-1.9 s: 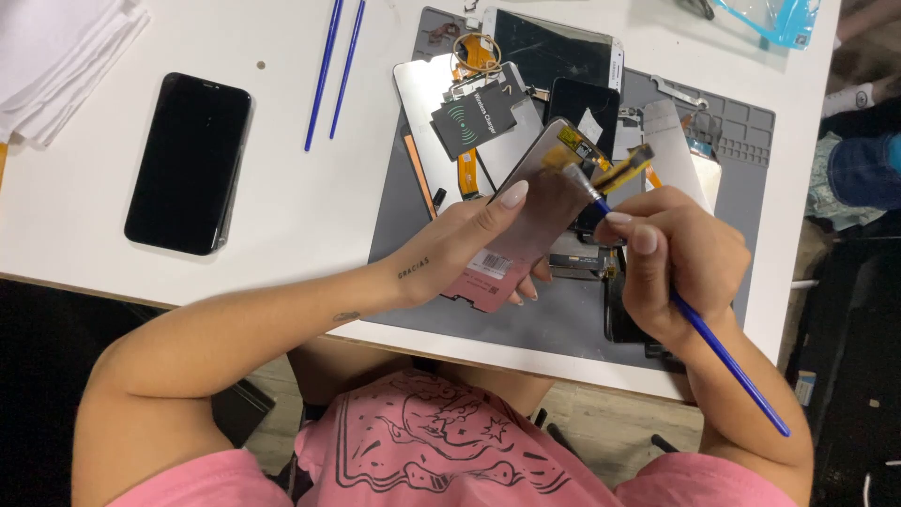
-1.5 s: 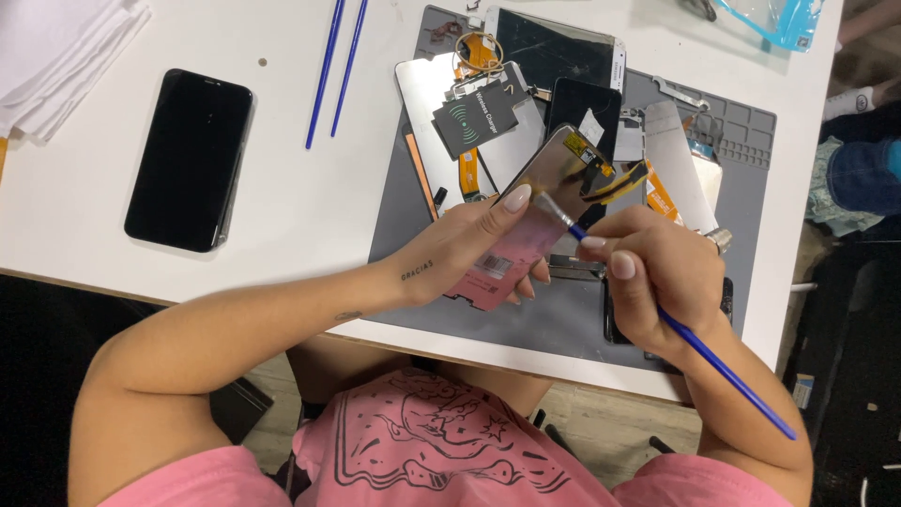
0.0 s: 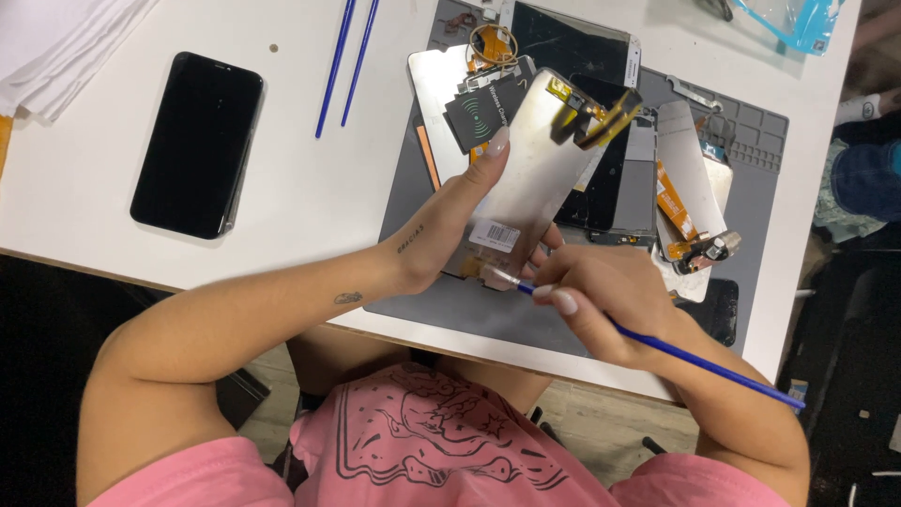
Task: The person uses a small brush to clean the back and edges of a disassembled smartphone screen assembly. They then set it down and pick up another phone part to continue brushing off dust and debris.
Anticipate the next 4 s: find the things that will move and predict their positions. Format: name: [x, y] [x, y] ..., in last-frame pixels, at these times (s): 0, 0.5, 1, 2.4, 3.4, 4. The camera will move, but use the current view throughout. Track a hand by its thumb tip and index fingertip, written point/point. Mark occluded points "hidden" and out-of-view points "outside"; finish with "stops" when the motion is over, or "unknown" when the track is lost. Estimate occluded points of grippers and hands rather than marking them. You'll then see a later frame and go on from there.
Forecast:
phone screen assembly with silver back and flex cable: [536, 177] [535, 193] [556, 219] [481, 167] [520, 371] [510, 247]
blue-handled flat paintbrush: [631, 332] [655, 316] [838, 257] [646, 216] hidden hidden
blue-handled flat paintbrush: [339, 49] [339, 49] [339, 49] [339, 49] [339, 49] [326, 34]
left hand: [498, 135]/[555, 241] [523, 156]/[567, 213] [561, 255]/[566, 157] [546, 206]/[569, 144] [499, 425]/[576, 348] [469, 315]/[529, 307]
right hand: [564, 293]/[544, 296] [608, 249]/[595, 266] [881, 246]/[782, 233] [575, 215]/[584, 187] [419, 76]/[414, 56] [368, 17]/[335, 20]

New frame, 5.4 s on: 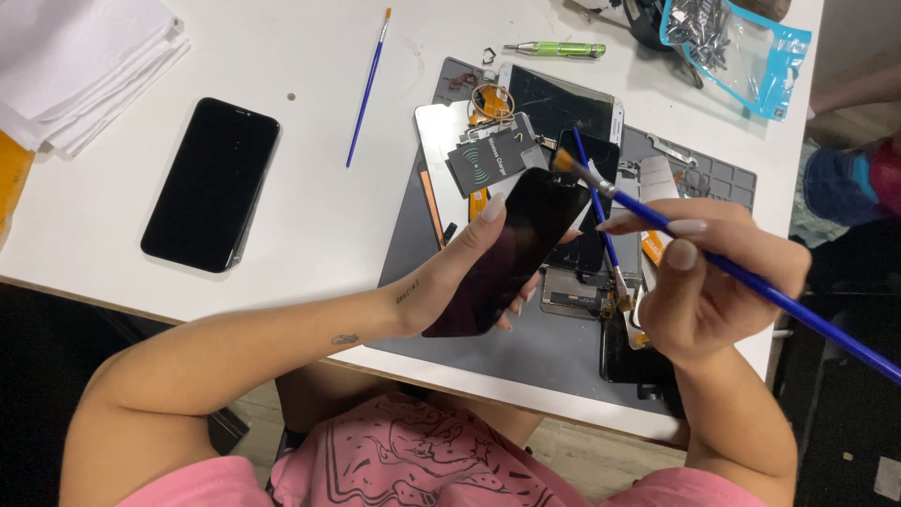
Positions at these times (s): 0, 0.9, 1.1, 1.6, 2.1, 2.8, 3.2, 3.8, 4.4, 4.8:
phone screen assembly with silver back and flex cable: [507, 253] [495, 245] [491, 244] [486, 237] [486, 233] [489, 237] [489, 233] [474, 218] [456, 192] [449, 184]
blue-handled flat paintbrush: [711, 259] [683, 292] [721, 252] [736, 225] [704, 307] [654, 309] [651, 299] [668, 296] [665, 297] [625, 332]
left hand: [488, 199]/[577, 235] [474, 176]/[570, 225] [473, 166]/[574, 218] [463, 162]/[563, 208] [457, 152]/[562, 203] [465, 167]/[563, 209] [461, 163]/[563, 206] [434, 147]/[549, 177] [400, 126]/[526, 146] [383, 122]/[512, 136]
right hand: [687, 241]/[671, 233] [617, 273]/[622, 260] [669, 224]/[688, 219] [676, 212]/[684, 198] [624, 273]/[621, 268] [581, 307]/[580, 291] [585, 290]/[586, 269] [603, 270]/[613, 261] [593, 278]/[601, 269] [557, 320]/[558, 312]

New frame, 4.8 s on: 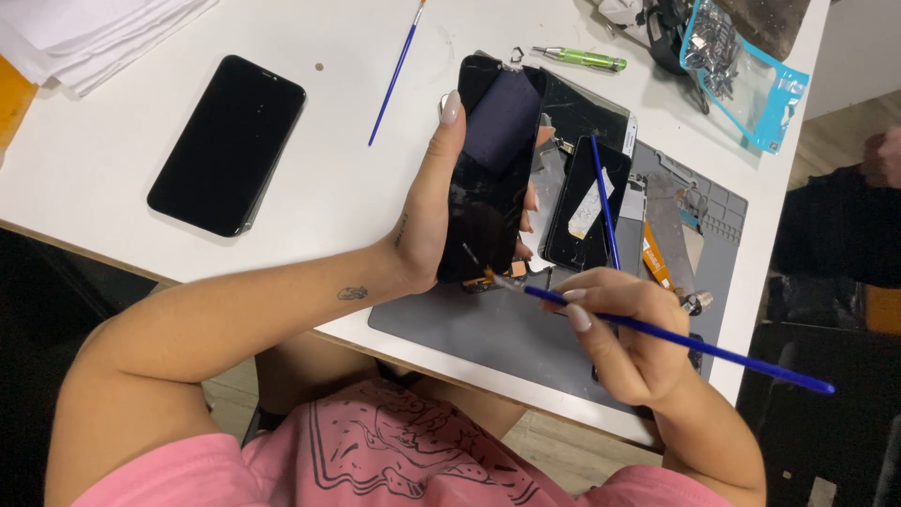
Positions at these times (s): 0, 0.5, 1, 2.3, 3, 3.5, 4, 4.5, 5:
phone screen assembly with silver back and flex cable: [491, 170] [496, 172] [504, 197] [542, 247] [557, 232] [557, 211] [555, 216] [558, 218] [562, 209]
blue-handled flat paintbrush: [648, 328] [615, 313] [650, 298] [667, 277] [686, 222] [772, 207] [700, 271] [687, 287] [633, 300]
left hand: [445, 99]/[553, 132] [452, 112]/[555, 138] [478, 128]/[572, 163] [579, 320]/[589, 182] [561, 188]/[593, 245] [538, 171]/[578, 224] [537, 174]/[568, 250] [539, 182]/[572, 248] [541, 172]/[569, 247]
right hand: [581, 313]/[583, 305] [559, 311]/[562, 296] [607, 276]/[612, 263] [616, 259]/[640, 258] [634, 191]/[646, 184] [808, 201]/[764, 127] [642, 234]/[666, 233] [648, 244]/[668, 252] [592, 260]/[607, 266]

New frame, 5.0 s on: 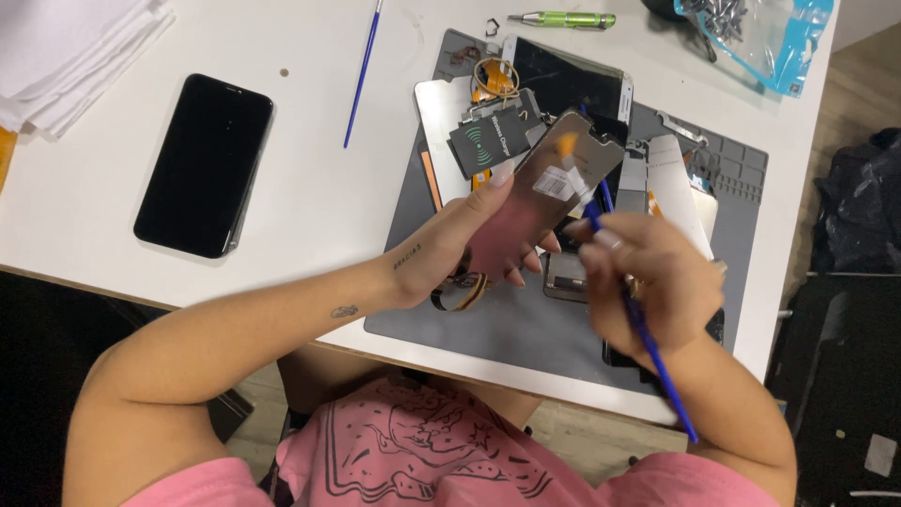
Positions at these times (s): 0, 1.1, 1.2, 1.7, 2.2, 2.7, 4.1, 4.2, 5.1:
phone screen assembly with silver back and flex cable: [539, 199] [544, 188] [543, 189] [551, 199] [539, 191] [539, 186] [537, 221] [535, 220] [528, 216]
blue-handled flat paintbrush: [626, 289] [733, 304] [731, 314] [761, 290] [694, 339] [705, 314] [729, 331] [699, 308] [655, 314]
left hand: [509, 163]/[555, 237] [497, 158]/[570, 218] [496, 159]/[568, 217] [502, 167]/[575, 223] [494, 153]/[565, 219] [492, 150]/[571, 200] [507, 184]/[576, 236] [505, 184]/[576, 236] [502, 176]/[576, 225]
right hand: [580, 249]/[597, 253] [695, 234]/[658, 237] [678, 244]/[676, 282] [743, 221]/[762, 245] [627, 313]/[630, 287] [647, 258]/[639, 249] [740, 296]/[714, 297] [672, 292]/[673, 265] [611, 292]/[615, 290]

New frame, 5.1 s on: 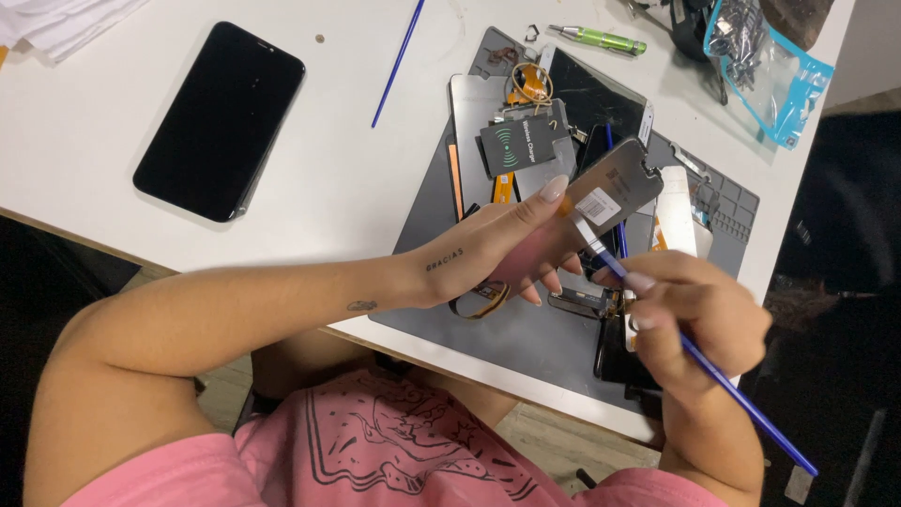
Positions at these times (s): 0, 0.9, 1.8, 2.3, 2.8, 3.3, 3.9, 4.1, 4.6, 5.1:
phone screen assembly with silver back and flex cable: [566, 225] [558, 202] [553, 194] [557, 193] [559, 192] [561, 205] [563, 214] stops
blue-handled flat paintbrush: [683, 335] [684, 329] [692, 331] [689, 348] [701, 344] [664, 324] [627, 341] [642, 335] [634, 338] [672, 326]
left hand: [557, 183]/[604, 240] [540, 166]/[587, 220] [530, 150]/[577, 213] [534, 150]/[585, 230] [535, 150]/[592, 212] [542, 165]/[591, 222] [547, 179]/[586, 227] [545, 184]/[583, 228] [556, 183]/[586, 237] [547, 172]/[591, 238]
right hand: [643, 309]/[641, 308] [650, 288]/[657, 302] [635, 270]/[623, 291] [625, 289]/[616, 309] [631, 285]/[612, 307] [616, 286]/[619, 290] [550, 314]/[561, 320] [557, 312]/[559, 310] [551, 322]/[558, 314] [576, 309]/[604, 319]

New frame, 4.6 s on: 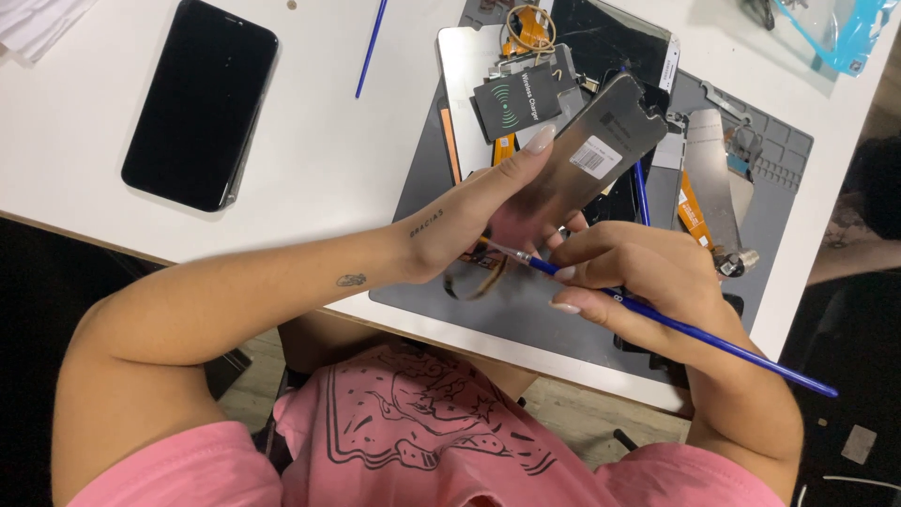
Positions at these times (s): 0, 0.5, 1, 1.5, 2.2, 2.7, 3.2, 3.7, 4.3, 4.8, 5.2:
phone screen assembly with silver back and flex cable: [566, 177] [567, 171] [559, 154] [555, 146] [549, 143] [555, 152] [569, 177] [576, 150] [590, 189] [654, 133] [640, 155]
blue-handled flat paintbrush: [645, 310] [690, 295] [689, 309] [696, 309] [738, 259] [724, 265] [673, 288] [837, 202] [736, 210] [830, 159] [829, 142]
left hand: [545, 140]/[591, 200] [535, 128]/[597, 200] [525, 103]/[589, 212] [518, 96]/[589, 183] [517, 96]/[590, 177] [522, 103]/[597, 164] [560, 115]/[610, 186] [557, 155]/[578, 118] [599, 250]/[594, 137] [529, 114]/[508, 17] [555, 106]/[537, 220]
right hand: [551, 296]/[560, 287] [580, 280]/[614, 289] [579, 298]/[598, 299] [599, 278]/[623, 287] [675, 186]/[699, 228] [644, 211]/[653, 231] [586, 259]/[590, 262] [844, 114]/[760, 115] [721, 134]/[614, 160] [747, 113]/[730, 101] [743, 115]/[725, 109]

